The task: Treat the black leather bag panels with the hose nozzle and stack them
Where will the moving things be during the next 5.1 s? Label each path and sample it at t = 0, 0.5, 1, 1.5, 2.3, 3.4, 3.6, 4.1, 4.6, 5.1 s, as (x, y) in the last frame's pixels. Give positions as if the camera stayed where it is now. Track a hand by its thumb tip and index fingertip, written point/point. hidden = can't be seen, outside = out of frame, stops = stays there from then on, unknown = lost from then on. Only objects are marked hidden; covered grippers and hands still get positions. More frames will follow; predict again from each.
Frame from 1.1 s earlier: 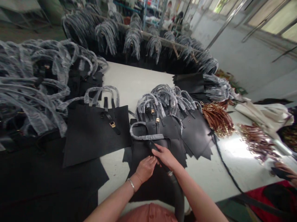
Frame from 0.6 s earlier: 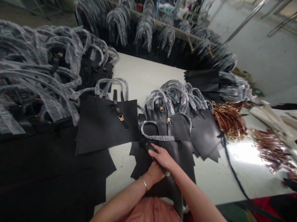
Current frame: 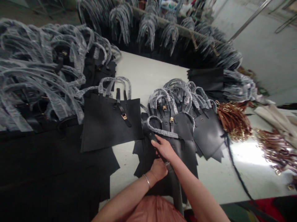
black hose nozzle: (157, 147) (158, 150) (170, 155) (166, 158) (161, 156) (166, 164) (163, 166) (188, 164) (183, 166) (186, 172)
black leather bag panel with wrapped handle: (166, 165) (167, 167) (164, 168) (165, 169) (163, 170) (172, 171) (175, 168) (169, 170) (171, 176) (172, 178)
left hand: (167, 165)/(168, 165) (168, 164)/(169, 163) (150, 152)/(154, 152) (149, 144)/(149, 144) (150, 156)/(150, 157) (156, 137)/(158, 138) (173, 131)/(179, 132) (170, 133)/(170, 132) (168, 149)/(168, 149) (169, 156)/(171, 154)
right hand: (153, 141)/(155, 135) (152, 148)/(152, 141) (165, 152)/(162, 145) (163, 157)/(160, 149) (156, 152)/(156, 145) (162, 164)/(163, 152) (161, 172)/(162, 157) (188, 169)/(187, 155) (184, 166)/(178, 154) (189, 174)/(181, 161)

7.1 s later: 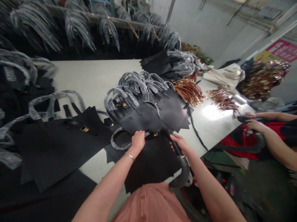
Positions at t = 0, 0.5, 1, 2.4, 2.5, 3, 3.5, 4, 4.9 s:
black hose nozzle: (174, 143) (199, 149) (211, 156) (159, 137) (161, 138) (158, 148) (155, 151) (149, 152) (150, 163)
black leather bag panel with wrapped handle: (151, 159) (152, 157) (168, 159) (152, 151) stops
left hand: (143, 138)/(145, 136) (145, 138)/(144, 136) (165, 148)/(169, 150) (143, 152)/(146, 146) (143, 151)/(146, 145) (142, 151)/(141, 139) (141, 151)/(141, 139) (140, 152)/(141, 139) (136, 150)/(140, 138)
right hand: (169, 134)/(168, 133) (197, 146)/(196, 142) (209, 154)/(208, 149) (154, 130)/(155, 125) (157, 132)/(156, 127) (154, 148)/(152, 140) (153, 152)/(152, 144) (148, 155)/(147, 145) (149, 166)/(146, 157)

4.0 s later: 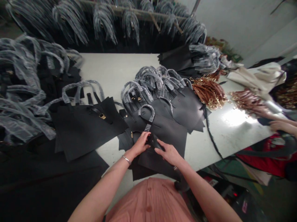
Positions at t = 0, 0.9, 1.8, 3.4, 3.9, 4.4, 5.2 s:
black hose nozzle: (159, 147) (159, 158) (174, 150) (177, 148) hidden hidden (185, 138)
black leather bag panel with wrapped handle: (161, 148) (161, 148) (163, 146) (89, 127) stops
black leather bag panel with wrapped handle: (157, 110) (157, 110) (157, 110) (157, 110) (157, 110) (154, 131) (157, 147)
left hand: (149, 146)/(152, 134) (146, 144)/(151, 133) (148, 144)/(144, 145) (146, 121)/(145, 113) (148, 137)/(148, 130) (147, 118)/(142, 112) (156, 133)/(156, 125)
right hand: (158, 150)/(157, 141) (158, 161)/(156, 151) (172, 151)/(175, 143) (176, 153)/(176, 150) unknown

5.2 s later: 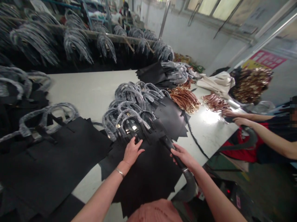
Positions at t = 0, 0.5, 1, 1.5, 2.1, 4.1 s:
black hose nozzle: (171, 149) (165, 143) (171, 139) (172, 145) (156, 161) (124, 155)
left hand: (142, 149)/(141, 140) (148, 148)/(146, 138) (148, 148)/(145, 139) (148, 148)/(145, 140) (138, 169)/(140, 162) (141, 176)/(145, 171)
right hand: (171, 149)/(170, 144) (163, 141)/(163, 137) (168, 136)/(167, 133) (169, 139)/(169, 140) (156, 162)/(154, 155) (124, 163)/(126, 150)

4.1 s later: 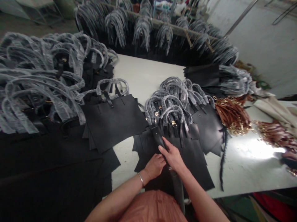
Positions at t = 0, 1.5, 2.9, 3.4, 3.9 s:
black hose nozzle: (160, 141) (161, 155) (164, 156) (167, 151) (163, 154)
left hand: (164, 166)/(168, 164) (151, 143)/(150, 139) (154, 148)/(151, 142) (154, 148)/(150, 142) (152, 146)/(147, 140)
right hand: (160, 147)/(162, 138) (163, 159)/(162, 150) (166, 159)/(164, 149) (167, 153)/(167, 144) (164, 158)/(162, 148)

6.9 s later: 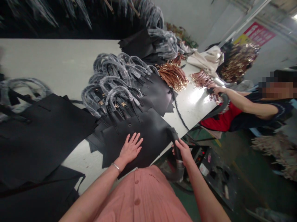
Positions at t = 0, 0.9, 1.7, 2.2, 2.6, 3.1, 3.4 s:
black hose nozzle: (176, 145) (157, 140) (149, 139) (142, 140) (135, 140) (141, 140) (137, 138)
right hand: (175, 141)/(174, 138) (159, 143)/(159, 137) (151, 143)/(151, 136) (144, 144)/(143, 135) (137, 140)/(134, 134) (142, 142)/(142, 135) (139, 140)/(139, 133)

